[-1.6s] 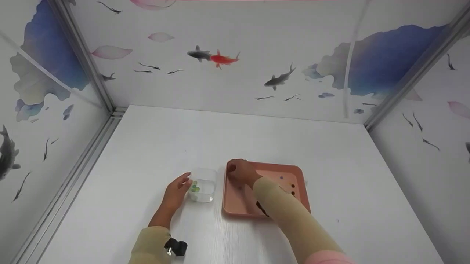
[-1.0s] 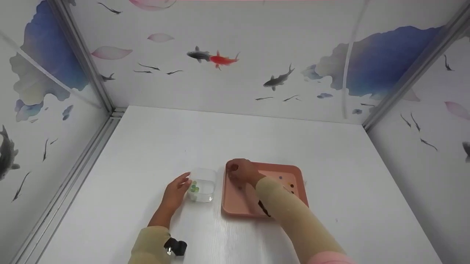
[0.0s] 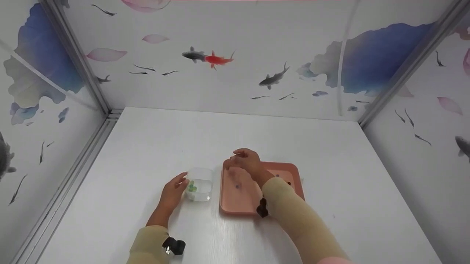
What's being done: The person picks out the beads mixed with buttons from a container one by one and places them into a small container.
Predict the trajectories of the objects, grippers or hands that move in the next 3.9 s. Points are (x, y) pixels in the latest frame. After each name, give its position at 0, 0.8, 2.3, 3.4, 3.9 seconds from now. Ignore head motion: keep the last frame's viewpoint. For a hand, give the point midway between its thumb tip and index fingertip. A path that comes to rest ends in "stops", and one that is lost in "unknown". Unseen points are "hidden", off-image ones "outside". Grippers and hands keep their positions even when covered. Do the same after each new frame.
small green bead: hidden hidden (211, 163) (200, 174) (198, 178)
right hand: (236, 157) (233, 154) (216, 161) (203, 173) (202, 177)

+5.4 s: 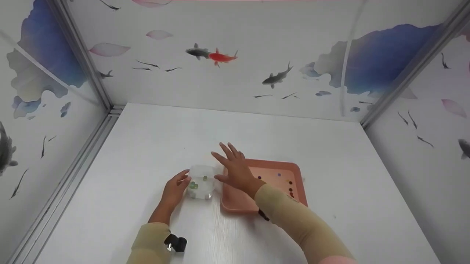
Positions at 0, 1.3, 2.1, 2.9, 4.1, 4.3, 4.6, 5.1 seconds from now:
right hand: (217, 165) (232, 170) (233, 160) (232, 166) stops

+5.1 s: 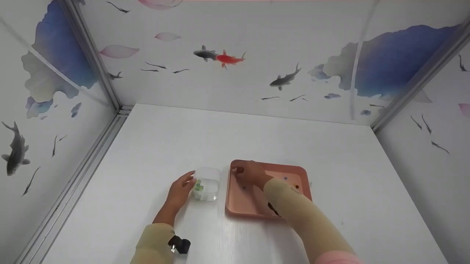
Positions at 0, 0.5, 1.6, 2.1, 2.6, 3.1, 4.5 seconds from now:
small green bead: hidden hidden hidden (235, 161) (228, 162) (223, 163) (209, 170)
right hand: (238, 171) (242, 165) (243, 154) (240, 157) (233, 158) (227, 160) (212, 167)

